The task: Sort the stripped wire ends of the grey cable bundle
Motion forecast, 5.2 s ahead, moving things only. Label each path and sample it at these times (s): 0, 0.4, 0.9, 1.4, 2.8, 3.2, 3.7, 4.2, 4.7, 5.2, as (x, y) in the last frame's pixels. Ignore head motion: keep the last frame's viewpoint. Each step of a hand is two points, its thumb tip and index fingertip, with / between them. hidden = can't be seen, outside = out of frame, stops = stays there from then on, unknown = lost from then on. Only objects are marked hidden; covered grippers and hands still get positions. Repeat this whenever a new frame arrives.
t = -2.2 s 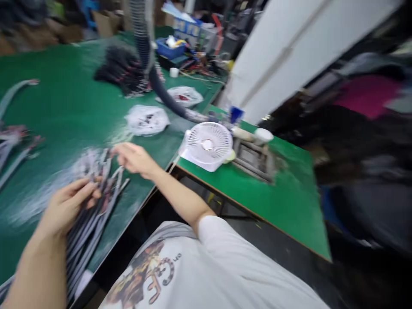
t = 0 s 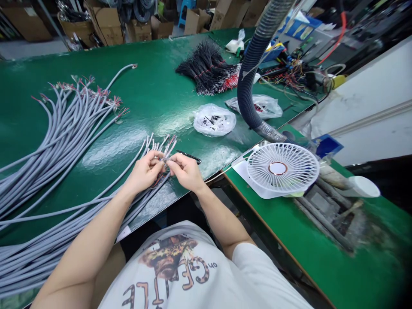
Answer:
right hand: (168, 162)/(169, 168) (173, 165)/(171, 168) (177, 164)/(169, 160) (177, 167)/(167, 156) (174, 153)/(169, 142) (180, 166)/(172, 149) (178, 165)/(167, 153) (180, 166)/(167, 156) (177, 167)/(166, 158) (170, 163)/(162, 157)

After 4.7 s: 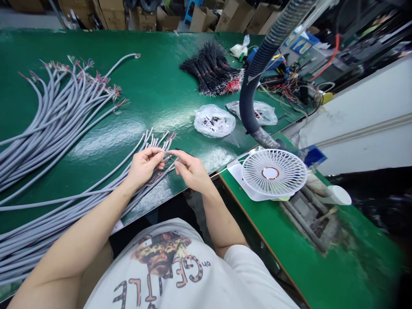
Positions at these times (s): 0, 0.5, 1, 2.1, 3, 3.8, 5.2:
left hand: (167, 153)/(164, 155) (167, 155)/(161, 158) (167, 155)/(163, 157) (163, 155)/(163, 167) (165, 163)/(167, 161) stops
right hand: (177, 163)/(166, 154) (170, 159)/(163, 152) (170, 158)/(169, 154) (176, 144)/(179, 152) (181, 166)/(180, 168) (180, 166)/(180, 169) (177, 164)/(175, 162)

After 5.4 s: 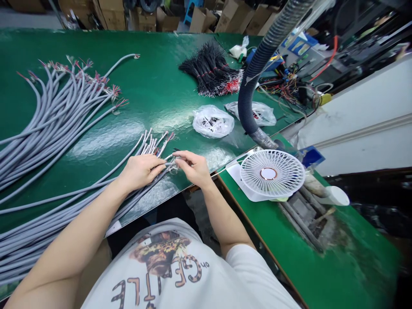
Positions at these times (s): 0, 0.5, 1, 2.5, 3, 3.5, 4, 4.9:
grey cable with stripped end: (167, 164) (171, 162) (170, 163) (155, 154) (151, 150) (153, 154) (156, 153) (152, 158)
left hand: (164, 166)/(166, 163) (170, 169)/(172, 165) (170, 166)/(172, 167) (144, 150)/(142, 151) (139, 142)/(137, 144) (144, 146)/(142, 147) (151, 151)/(148, 144) (155, 157)/(154, 156)
right hand: (176, 161)/(172, 156) (178, 158)/(173, 156) (184, 149)/(180, 148) (164, 149)/(165, 152) (189, 152)/(186, 147) (159, 156)/(158, 148) (166, 154)/(163, 161) (180, 145)/(181, 144)

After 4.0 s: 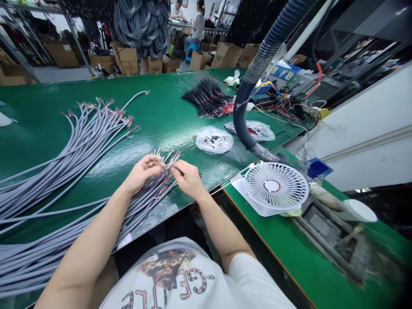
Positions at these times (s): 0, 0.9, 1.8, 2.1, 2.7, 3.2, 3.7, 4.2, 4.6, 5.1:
grey cable with stripped end: (164, 168) (161, 173) (170, 177) (170, 177) (170, 178) (170, 178) (170, 178) (171, 179) (178, 178) (175, 172)
black-handled wire snips: (200, 175) hidden (205, 175) (206, 174) (206, 174) (205, 173) hidden hidden hidden (187, 168)
left hand: (160, 167)/(158, 161) (164, 171)/(162, 171) (169, 178)/(167, 184) (169, 178)/(167, 184) (169, 178)/(167, 184) (169, 178)/(167, 184) (169, 178)/(166, 185) (171, 180)/(174, 180) (179, 177)/(177, 179) (180, 171)/(177, 173)
right hand: (172, 169)/(170, 175) (185, 162)/(186, 160) (184, 176)/(177, 177) (183, 176)/(175, 177) (183, 176)/(176, 175) (182, 177)/(174, 178) (180, 179)/(174, 179) (179, 179)/(173, 179) (183, 182)/(178, 182) (190, 183)/(187, 182)

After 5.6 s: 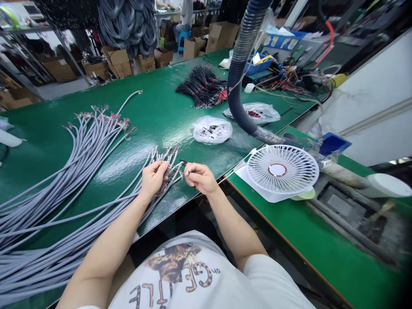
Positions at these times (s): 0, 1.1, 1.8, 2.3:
grey cable with stripped end: (167, 168) (162, 164) (157, 163) (163, 172)
left hand: (167, 163)/(169, 170) (163, 160)/(164, 168) (153, 157)/(157, 164) (175, 171)/(171, 174)
right hand: (188, 175)/(187, 175) (170, 162)/(171, 167) (166, 160)/(166, 160) (182, 131)/(168, 138)

